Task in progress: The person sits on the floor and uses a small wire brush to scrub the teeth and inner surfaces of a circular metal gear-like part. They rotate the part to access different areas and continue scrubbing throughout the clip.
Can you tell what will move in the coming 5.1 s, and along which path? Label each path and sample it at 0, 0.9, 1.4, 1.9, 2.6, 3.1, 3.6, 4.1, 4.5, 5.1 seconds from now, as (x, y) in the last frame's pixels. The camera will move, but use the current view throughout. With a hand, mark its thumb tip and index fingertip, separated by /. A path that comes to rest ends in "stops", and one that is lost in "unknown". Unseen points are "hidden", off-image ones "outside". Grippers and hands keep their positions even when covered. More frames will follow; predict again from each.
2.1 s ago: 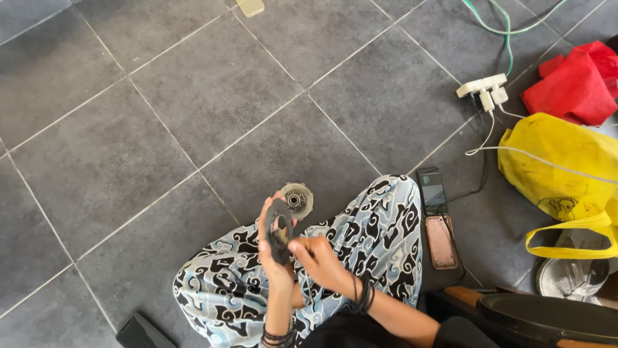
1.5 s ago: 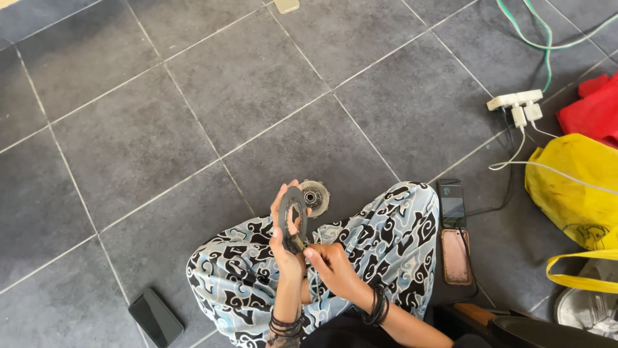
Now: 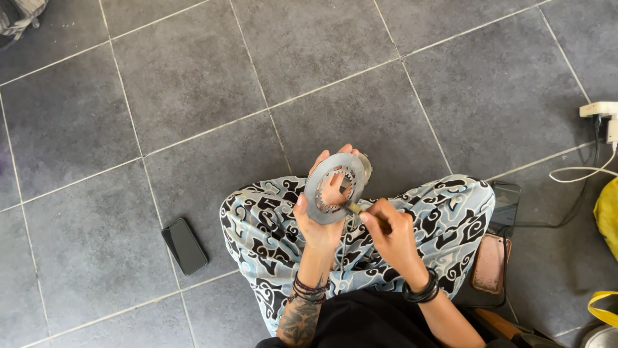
toothed metal ring plate: (335, 189) (350, 193) (355, 194) (353, 196) (360, 203) stops
yellow-handled wire brush: (365, 214) (382, 207) (386, 203) (380, 210) (387, 193) (384, 200) (387, 195) (379, 200) stops
left hand: (298, 194)/(327, 149) (318, 199)/(345, 155) (323, 203)/(350, 157) (327, 209)/(352, 162) (331, 217)/(358, 166) (333, 218)/(359, 168) (338, 221)/(359, 173) (332, 220)/(354, 179) (336, 222)/(357, 169) (339, 220)/(357, 176)
right hand: (363, 213)/(367, 222) (381, 205)/(382, 215) (385, 203)/(386, 211) (381, 208)/(381, 219) (391, 194)/(389, 205) (387, 202)/(385, 212) (390, 195)/(387, 206) (383, 202)/(380, 213) (384, 199)/(380, 211) (384, 202)/(385, 214)

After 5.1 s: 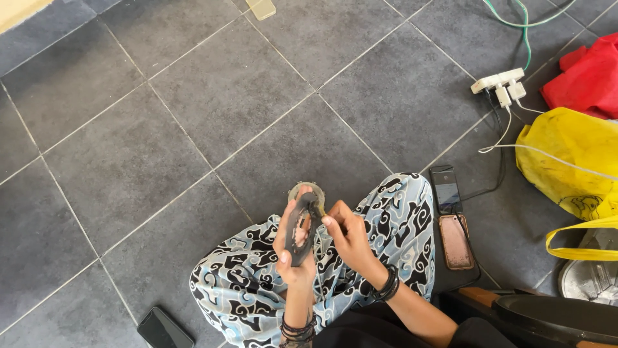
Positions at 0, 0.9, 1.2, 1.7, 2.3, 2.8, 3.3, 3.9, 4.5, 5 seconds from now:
toothed metal ring plate: (301, 229) (307, 228) (311, 230) (313, 238) (335, 236) (314, 240) (300, 242) (293, 238) (295, 234) (299, 238)
yellow-handled wire brush: (323, 216) (328, 216) (332, 218) (340, 223) (358, 230) (414, 213) (457, 181) (457, 171) (450, 167) (445, 169)
black smartphone with lit screen: (445, 189) (445, 189) (445, 189) (445, 189) (445, 189) (445, 189) (444, 185) (445, 174) (439, 167) (435, 166)
left hand: (286, 250)/(293, 204) (292, 249)/(306, 198) (293, 250)/(308, 198) (293, 255)/(311, 210) (314, 260)/(331, 204) (285, 257)/(297, 209) (272, 252)/(284, 211) (257, 237)/(267, 216) (267, 240)/(278, 208) (271, 245)/(283, 211)
right hand: (326, 219)/(334, 229) (328, 215)/(331, 226) (332, 220)/(334, 229) (342, 226)/(351, 238) (354, 232)/(361, 238) (385, 204)/(394, 217) (431, 190)/(469, 171) (434, 178)/(472, 164) (429, 172)/(463, 164) (420, 168)/(460, 161)

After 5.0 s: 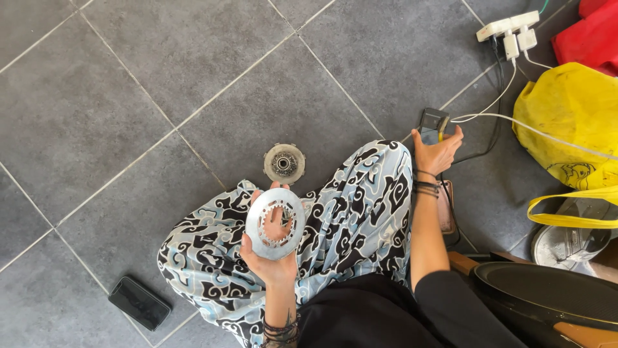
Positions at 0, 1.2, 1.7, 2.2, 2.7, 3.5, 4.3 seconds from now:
toothed metal ring plate: (275, 223) (290, 233) (288, 231) (290, 232) (293, 233) (288, 232) (283, 231)
yellow-handled wire brush: (440, 134) (326, 208) (322, 210) (323, 213) (322, 214) (326, 206) (316, 218)
left hand: (242, 235)/(256, 192) (271, 253)/(286, 196) (271, 249)/(286, 194) (260, 260)/(294, 198) (275, 264)/(297, 197) (246, 270)/(288, 196) (261, 250)/(278, 190)
right hand: (413, 132)/(457, 127) (285, 245)/(307, 226) (281, 257)/(306, 234) (284, 267)/(307, 239) (289, 263)/(309, 236) (287, 240)/(308, 220) (283, 259)/(303, 236)

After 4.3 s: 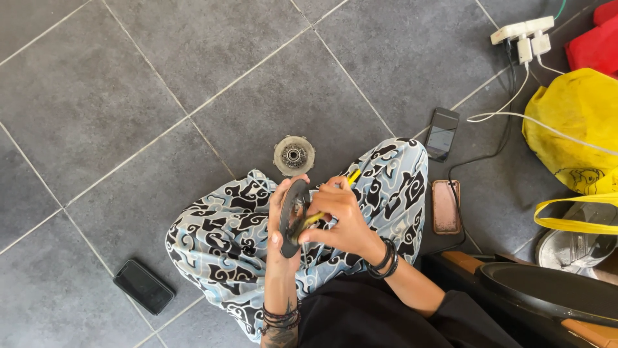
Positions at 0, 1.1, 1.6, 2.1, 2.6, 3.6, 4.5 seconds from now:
toothed metal ring plate: (294, 217) (285, 217) (282, 219) (285, 223) (283, 226) (291, 209) (285, 214)
yellow-handled wire brush: (327, 206) (321, 216) (329, 210) (339, 195) (347, 180) (323, 227) (316, 233)
left hand: (273, 234)/(290, 178) (262, 240)/(278, 182) (249, 239)/(271, 182) (259, 238)/(278, 190) (251, 240)/(270, 192) (263, 207)/(271, 169) (261, 215)/(272, 172)
right hand: (294, 244)/(313, 224) (291, 260)/(308, 240) (297, 247)/(316, 230) (311, 230)/(323, 213) (322, 191)/(331, 191) (297, 269)/(294, 222) (301, 235)/(305, 233)

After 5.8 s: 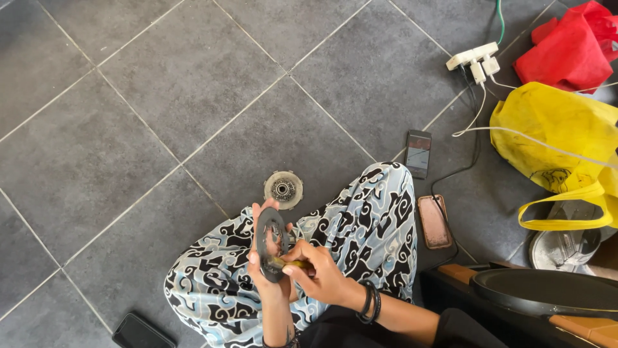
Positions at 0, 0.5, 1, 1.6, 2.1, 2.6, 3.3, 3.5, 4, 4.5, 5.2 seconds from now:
toothed metal ring plate: (271, 245) (276, 249) (273, 250) (281, 251) (276, 251) (278, 251) (275, 258) (277, 262) (286, 256) (305, 258) (292, 250)
yellow-handled wire brush: (294, 265) (294, 238) (293, 248) (299, 231) (293, 251) (294, 244) (300, 247) (309, 232) (328, 220) (347, 202) (352, 209)
left hand: (255, 249)/(255, 205) (260, 260)/(267, 207) (254, 259)/(264, 206) (262, 264)/(272, 212) (257, 264)/(271, 210) (258, 269)/(271, 210) (273, 278)/(270, 212) (272, 282)/(273, 217) (279, 286)/(288, 211) (302, 286)/(302, 210) (279, 289)/(281, 198)
right hand: (287, 267)/(289, 266) (286, 238)/(292, 242) (286, 248)/(292, 250) (293, 231)/(296, 231) (287, 253)/(292, 252) (292, 245)/(298, 247) (292, 247)/(292, 243) (302, 237)/(304, 233) (300, 242)/(314, 226) (320, 224)/(332, 207) (323, 236)/(338, 214)

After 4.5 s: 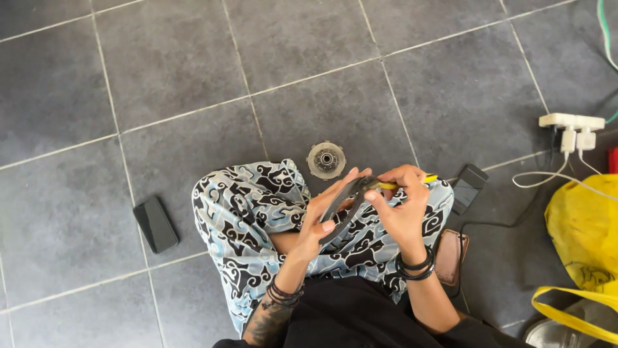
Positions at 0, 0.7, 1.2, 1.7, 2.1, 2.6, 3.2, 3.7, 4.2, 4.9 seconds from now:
toothed metal ring plate: (342, 209) (343, 191) (348, 186) (336, 183) (334, 184) (330, 185) (331, 168) (356, 165) (342, 169) (328, 175)
yellow-handled wire brush: (397, 184) (399, 192) (408, 191) (387, 203) (398, 192) (387, 199) (371, 178) (393, 181) (379, 184) (364, 195)
left hand: (333, 228)/(357, 170) (321, 214)/(352, 145) (324, 215)/(351, 143) (312, 201)/(340, 141) (306, 201)/(335, 143) (304, 205)/(333, 145) (287, 159)/(328, 143) (304, 188)/(291, 190) (346, 199)/(357, 213) (286, 169)/(327, 146)
right hand: (363, 191)/(380, 182) (361, 201)/(381, 192) (370, 202)/(391, 192) (341, 224)/(367, 206) (352, 207)/(377, 192) (343, 219)/(368, 200) (348, 175)/(368, 188) (378, 167)/(393, 181) (361, 171)/(374, 188) (346, 183)/(355, 198)

